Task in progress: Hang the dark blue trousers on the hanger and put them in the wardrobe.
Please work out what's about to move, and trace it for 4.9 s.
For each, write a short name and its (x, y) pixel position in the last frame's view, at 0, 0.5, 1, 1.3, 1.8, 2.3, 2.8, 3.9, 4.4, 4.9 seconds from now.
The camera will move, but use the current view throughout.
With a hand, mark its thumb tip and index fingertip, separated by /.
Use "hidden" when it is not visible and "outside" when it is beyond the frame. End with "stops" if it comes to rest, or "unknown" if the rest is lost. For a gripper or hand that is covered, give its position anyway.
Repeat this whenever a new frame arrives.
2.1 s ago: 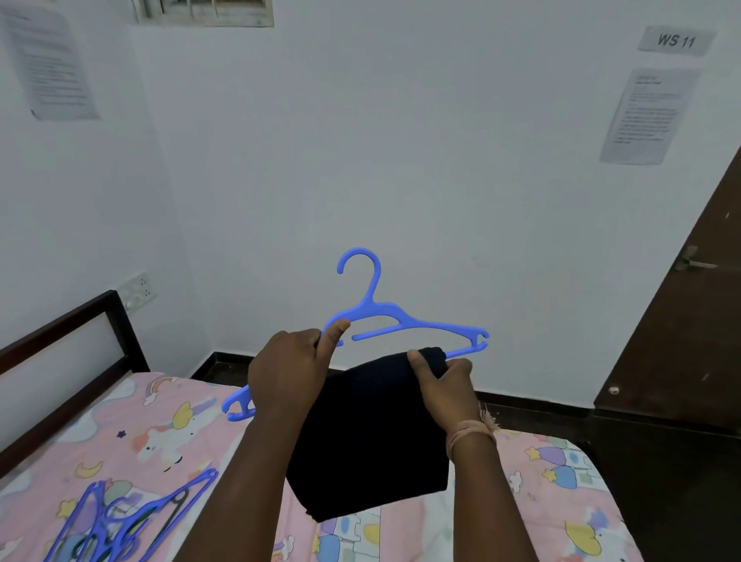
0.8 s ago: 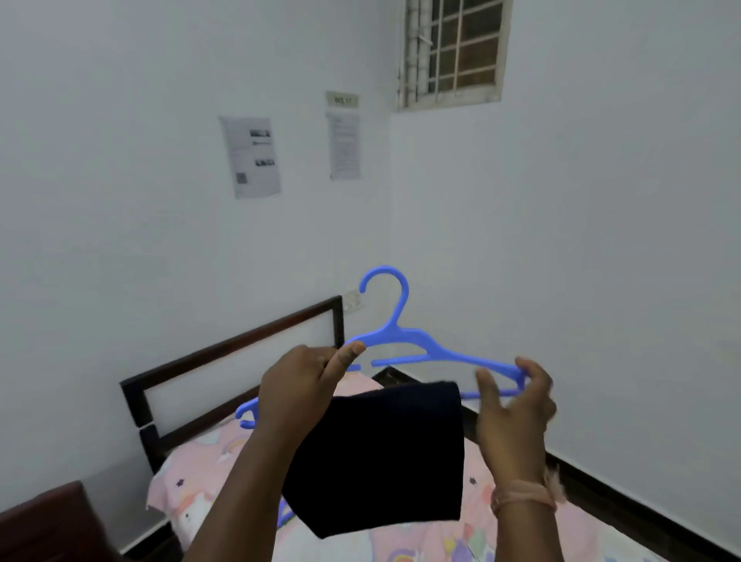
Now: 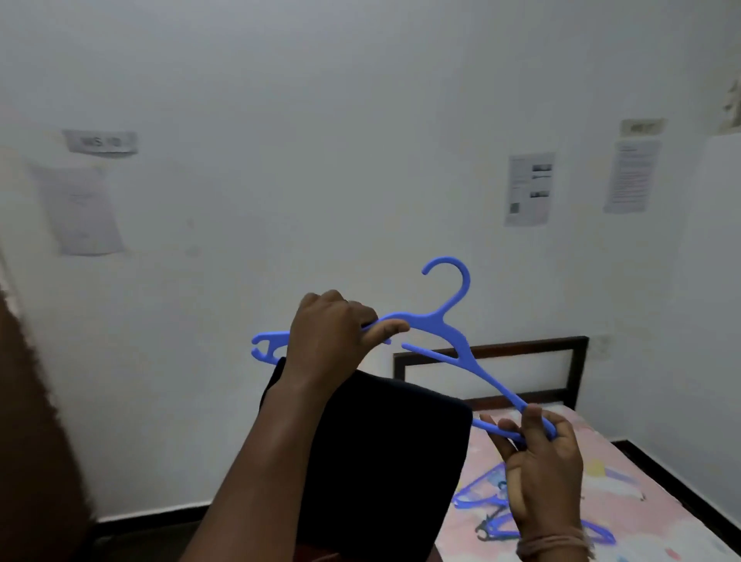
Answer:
dark blue trousers: (380, 463) (303, 432) (230, 516) outside outside outside hidden hidden hidden hidden
blue plastic hanger: (428, 324) (326, 294) (195, 361) (58, 420) outside hidden hidden hidden hidden hidden
left hand: (403, 321)/(361, 337) (219, 348)/(242, 347) (116, 459)/(113, 446) outside unknown
right hand: (534, 405)/(526, 409) (432, 344)/(429, 348) (331, 371)/(332, 383) (252, 389)/(255, 398) outside outside outside unknown

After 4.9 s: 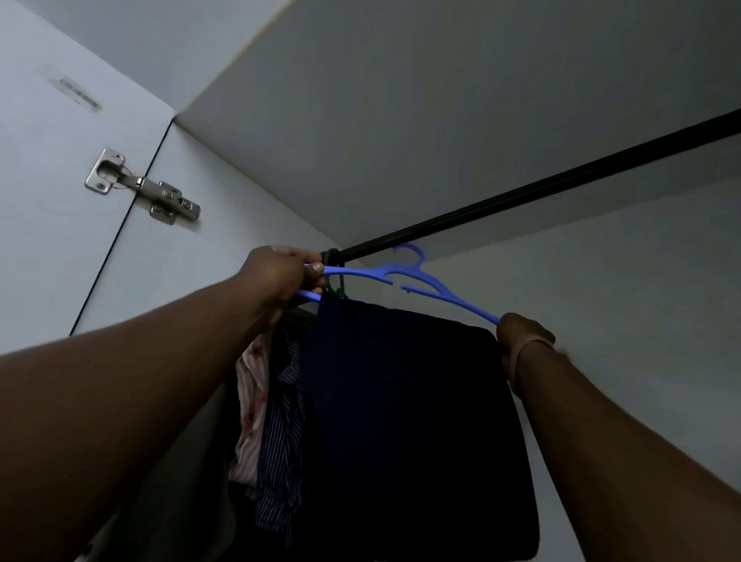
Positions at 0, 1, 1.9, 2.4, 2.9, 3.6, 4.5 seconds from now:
dark blue trousers: (417, 435) (352, 411) (338, 409) (337, 415) (321, 430) (361, 409) hidden
blue plastic hanger: (405, 272) (354, 282) (345, 294) (345, 295) (344, 288) (346, 284) hidden
left hand: (317, 270)/(319, 267) (285, 261)/(291, 264) (257, 280)/(260, 290) (262, 284)/(265, 298) (249, 280)/(248, 288) (23, 191)/(51, 212) unknown
right hand: (510, 326)/(503, 334) (406, 337)/(404, 337) (393, 343)/(393, 342) (386, 348)/(395, 340) (367, 335)/(369, 334) (201, 227)/(216, 235) unknown

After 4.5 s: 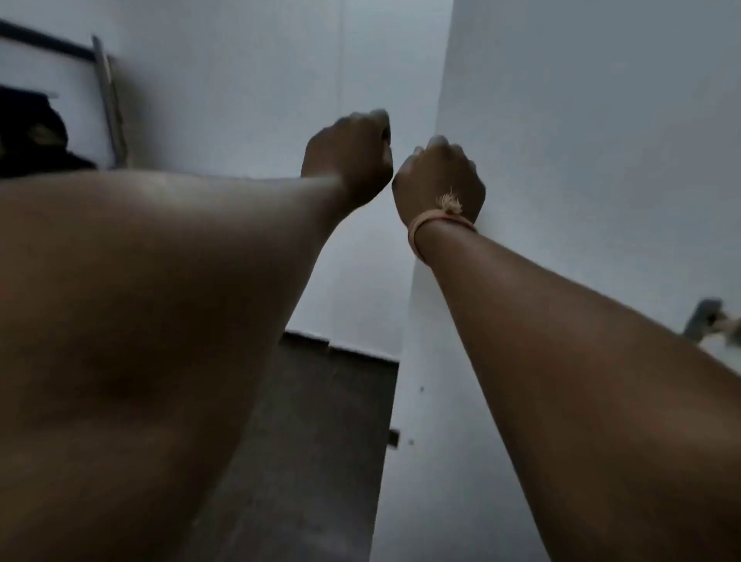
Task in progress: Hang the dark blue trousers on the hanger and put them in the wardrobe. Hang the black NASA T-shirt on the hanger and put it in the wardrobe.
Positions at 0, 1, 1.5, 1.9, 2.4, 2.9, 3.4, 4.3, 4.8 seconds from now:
left hand: (374, 139)/(382, 143) (150, 429)/(155, 426) (51, 451)/(55, 448) outside outside outside outside outside outside
right hand: (424, 146)/(430, 151) (188, 409)/(200, 404) (105, 427)/(111, 419) outside/(1, 458) outside outside outside outside outside

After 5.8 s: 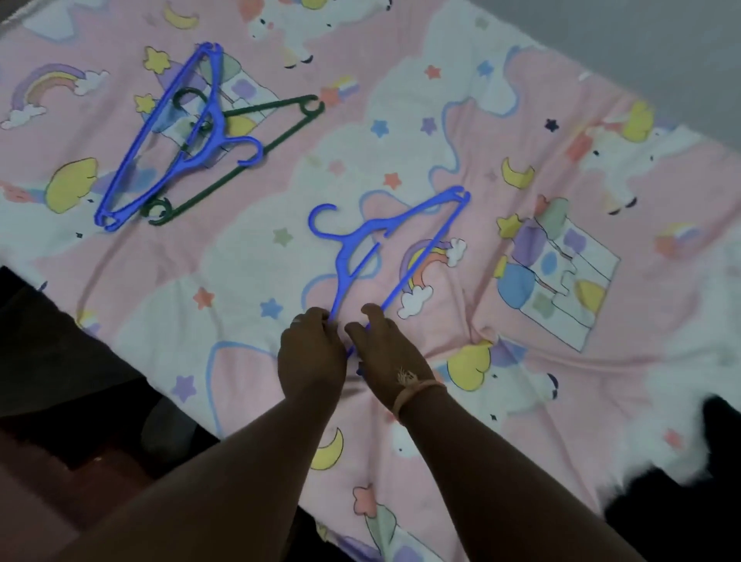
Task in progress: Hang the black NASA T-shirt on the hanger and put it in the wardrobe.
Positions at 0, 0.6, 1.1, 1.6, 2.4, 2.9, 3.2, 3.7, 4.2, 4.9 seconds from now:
blue plastic hanger: (376, 246) (401, 266) stops
left hand: (327, 320)/(324, 318) (464, 332)/(466, 316) (636, 475)/(644, 461) outside/(722, 552) outside unknown
right hand: (363, 353)/(351, 326) (483, 357)/(486, 336) (686, 539)/(711, 529) outside outside unknown

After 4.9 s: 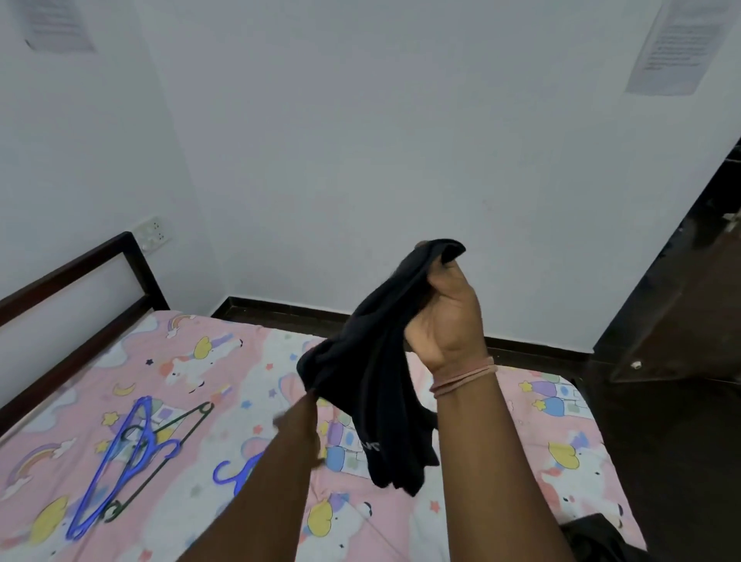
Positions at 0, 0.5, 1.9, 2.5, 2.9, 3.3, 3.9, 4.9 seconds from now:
black NASA T-shirt: (380, 365) (402, 434) (367, 407) (396, 387) (399, 430) (401, 429) (375, 441) (344, 484)
left hand: (312, 400)/(309, 407) (370, 371)/(373, 341) (394, 345)/(391, 336) (335, 328)/(329, 325) (273, 356)/(281, 347) (320, 335)/(323, 338) (290, 397)/(287, 397) (274, 531)/(283, 532)
right hand: (417, 256)/(413, 252) (501, 264)/(447, 308) (386, 356)/(388, 333) (399, 308)/(434, 334) (480, 352)/(473, 339) (464, 396)/(450, 398) (444, 380)/(441, 380) (267, 476)/(258, 461)

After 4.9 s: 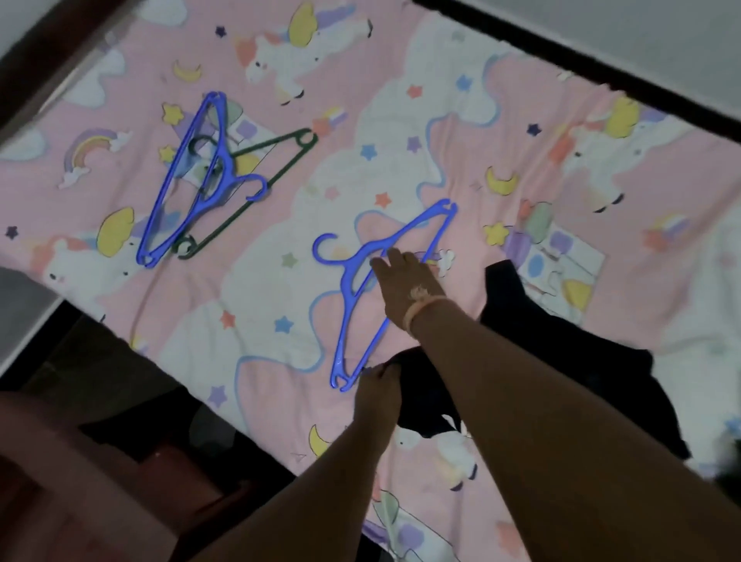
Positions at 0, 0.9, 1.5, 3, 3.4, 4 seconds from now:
blue plastic hanger: (370, 272) (415, 220) hidden hidden hidden hidden
black NASA T-shirt: (544, 365) (546, 377) (564, 385) hidden hidden hidden
left hand: (396, 366)/(407, 368) (414, 350)/(419, 359) (525, 189)/(495, 256) unknown
right hand: (394, 286)/(382, 256) (425, 239)/(441, 227) outside unknown

